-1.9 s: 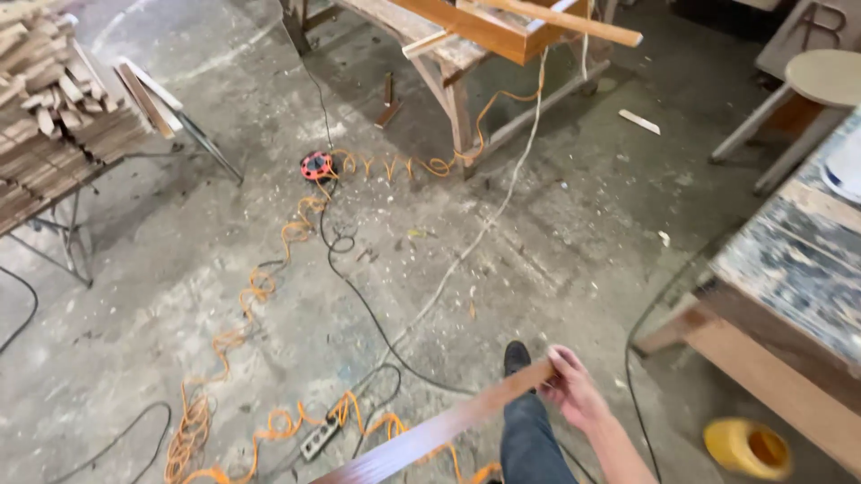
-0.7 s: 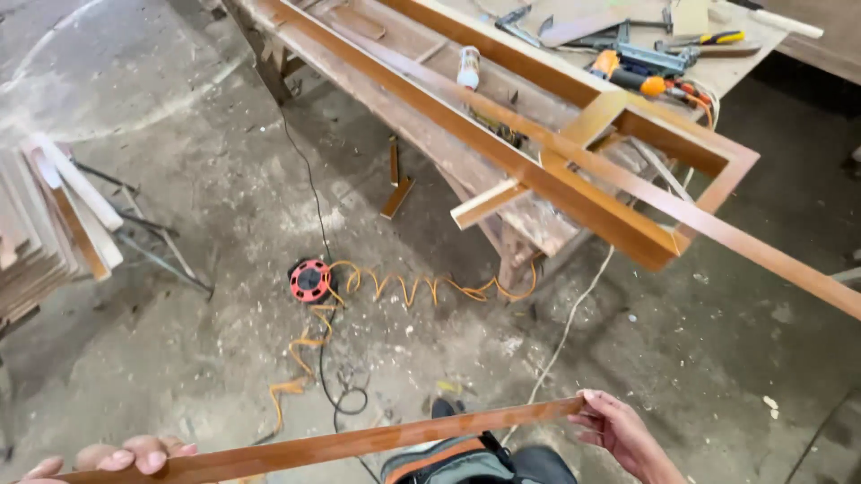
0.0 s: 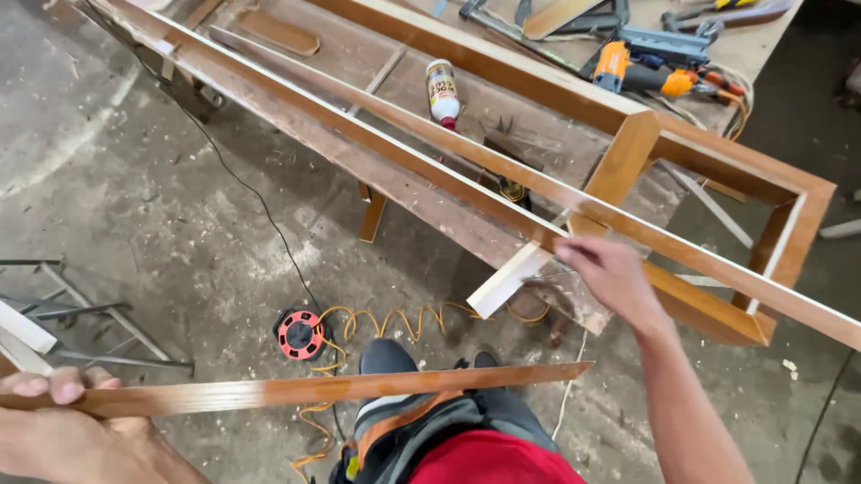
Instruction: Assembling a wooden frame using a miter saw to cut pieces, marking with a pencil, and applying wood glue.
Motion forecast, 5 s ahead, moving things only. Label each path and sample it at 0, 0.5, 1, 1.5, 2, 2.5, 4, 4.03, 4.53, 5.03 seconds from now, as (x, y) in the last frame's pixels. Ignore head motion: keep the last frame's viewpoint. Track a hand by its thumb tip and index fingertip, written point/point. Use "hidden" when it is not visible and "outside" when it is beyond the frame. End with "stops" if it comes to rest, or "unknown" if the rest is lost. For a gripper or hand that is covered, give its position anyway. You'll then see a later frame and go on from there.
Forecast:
long mitered wooden trim strip: (175, 398) (154, 157) (142, 18) outside outside (365, 12) outside outside outside outside
right hand: (562, 254)/(562, 241) (465, 174)/(478, 187) (478, 197)/(480, 193) (468, 196)/(477, 210) (464, 178)/(470, 192) (461, 159)/(473, 170) (488, 76)/(481, 73) (499, 71)/(493, 72) (568, 67)/(558, 81) (570, 69)/(556, 79)

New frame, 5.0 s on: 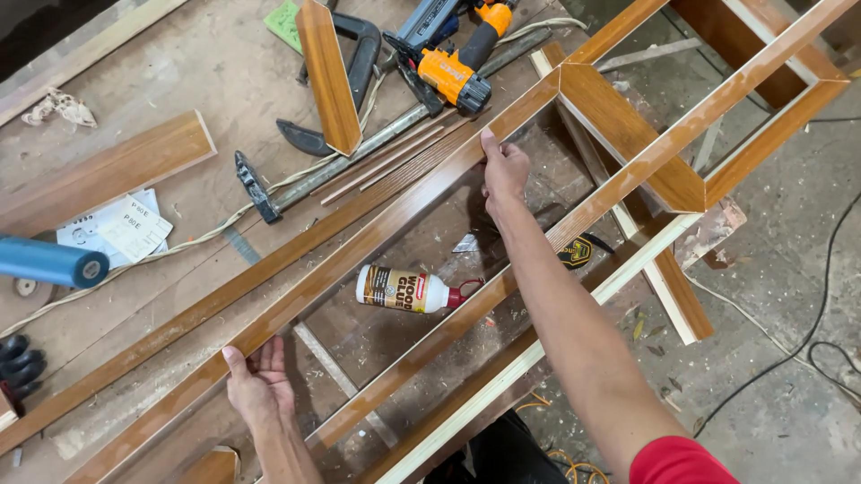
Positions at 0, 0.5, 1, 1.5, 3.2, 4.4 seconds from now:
long mitered wooden trim strip: (262, 329) (251, 337) (189, 392) (154, 423) outside outside
left hand: (225, 351)/(242, 336) (213, 395)/(213, 402) (206, 400)/(175, 383) (218, 393)/(186, 380) outside outside
right hand: (488, 130)/(482, 150) (487, 129)/(483, 146) (503, 120)/(506, 128) (281, 381)/(274, 333) outside outside

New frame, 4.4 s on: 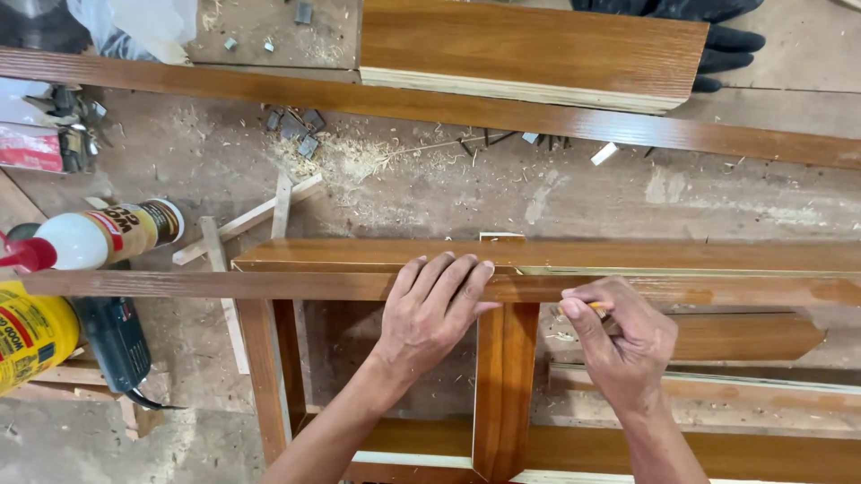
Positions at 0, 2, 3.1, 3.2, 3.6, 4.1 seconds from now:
long mitered wooden trim strip: (646, 289) (639, 281) (631, 275) (632, 276) (643, 280) (647, 287)
yellow pencil: (599, 307) (550, 301) (551, 303) (552, 304) (552, 300) (553, 294)
right hand: (567, 302)/(570, 295) (533, 295)/(538, 290) (536, 295)/(540, 288) (536, 296)/(541, 288) (540, 294)/(541, 288) (539, 289)/(544, 287)

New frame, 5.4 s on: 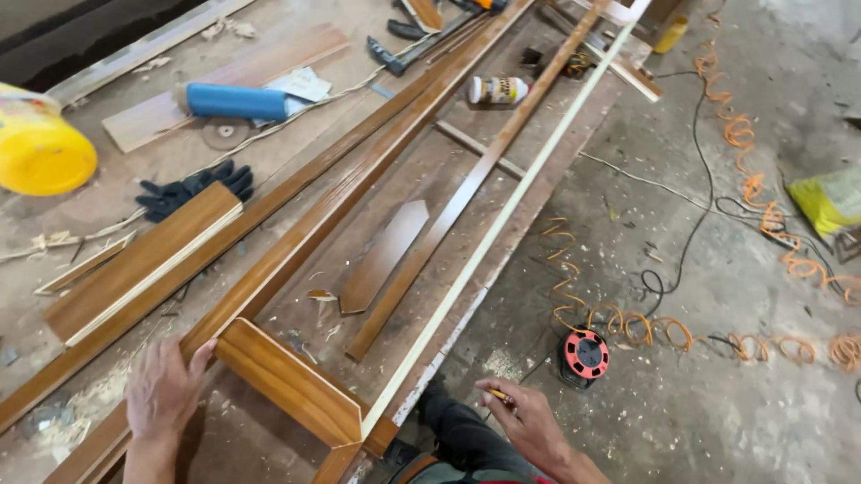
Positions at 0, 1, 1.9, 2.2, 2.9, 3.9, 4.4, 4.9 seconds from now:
long mitered wooden trim strip: (303, 235) (278, 265) (295, 326) (303, 364) (559, 151) outside hidden hidden
yellow pencil: (499, 394) (527, 313) hidden hidden (721, 195) (798, 100) (736, 58) (693, 78)
left hand: (213, 344)/(179, 338) (200, 372)/(166, 367) outside (186, 454)/(127, 430) (741, 193)/(651, 152) outside unknown
right hand: (486, 396)/(479, 386) (515, 320)/(507, 310) (478, 181)/(471, 141) unknown

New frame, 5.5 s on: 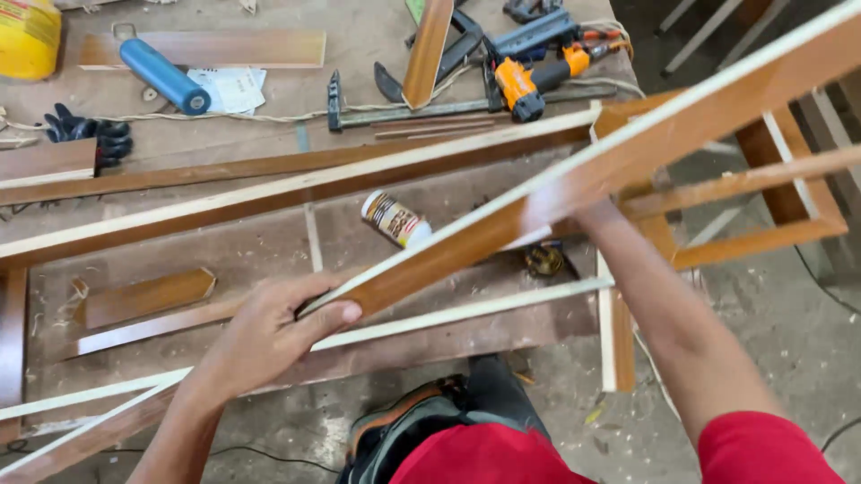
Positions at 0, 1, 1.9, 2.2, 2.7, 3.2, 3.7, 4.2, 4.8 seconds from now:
long mitered wooden trim strip: (363, 296) (370, 252) (378, 249) (431, 280) (451, 298) (454, 301) (463, 300) (447, 302) (440, 313)
yellow pencil: hidden hidden hidden hidden hidden (690, 208) (631, 185) (623, 206) (628, 221)
clear acrylic triangle square: hidden hidden (688, 187) (667, 228) (631, 269) (652, 281) (623, 254) (596, 266) (588, 285)
left hand: (352, 308)/(346, 302) (360, 264)/(367, 261) (363, 268)/(367, 274) (410, 293)/(406, 289) (441, 307)/(438, 290) (449, 306)/(444, 293) (449, 308)/(441, 298) (430, 306)/(427, 304) (422, 318)/(421, 313)
right hand: (539, 183)/(541, 174) (551, 175)/(543, 167) (732, 227)/(752, 215) (684, 282)/(698, 263) (626, 318)/(639, 303) (649, 220)/(652, 206) (609, 200)/(604, 209) (603, 225)/(602, 226) (604, 241)/(599, 232)

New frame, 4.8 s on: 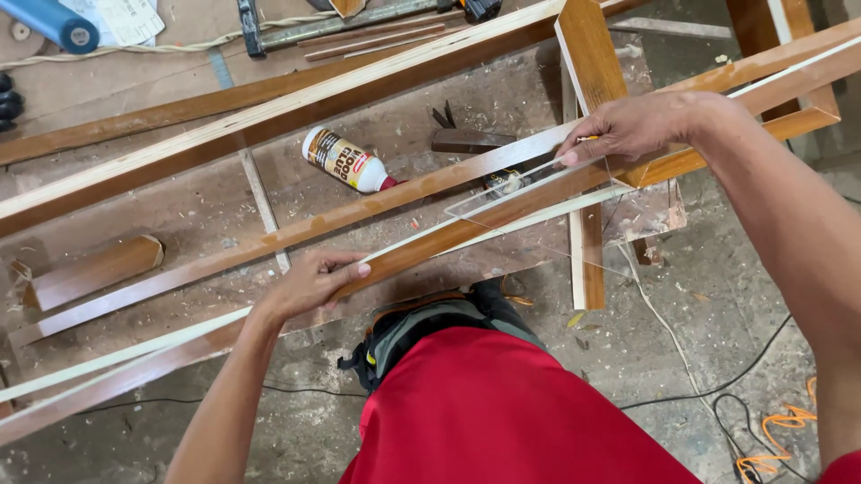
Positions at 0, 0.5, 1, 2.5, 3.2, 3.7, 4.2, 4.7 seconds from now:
long mitered wooden trim strip: (390, 262) (390, 269) (394, 236) (468, 239) (505, 187) (553, 166) (577, 170) (596, 169)
yellow pencil: (587, 138) (609, 110) hidden hidden hidden hidden hidden hidden
clear acrylic triangle square: (545, 215) (562, 219) (530, 238) (564, 148) (538, 159) (599, 172) (645, 168) (672, 189)
left hand: (368, 272)/(372, 263) (377, 278)/(376, 273) (382, 245)/(383, 244) (409, 300)/(410, 289) (311, 202)/(453, 200) (520, 209)/(521, 229) (547, 208)/(529, 236) (570, 226)/(554, 236)
right hand: (559, 166)/(558, 153) (574, 132)/(564, 114) (582, 232)/(583, 216) (621, 105)/(610, 128) (626, 68)/(615, 91) (665, 105)/(648, 111) (741, 88)/(700, 58) (760, 101)/(724, 84)

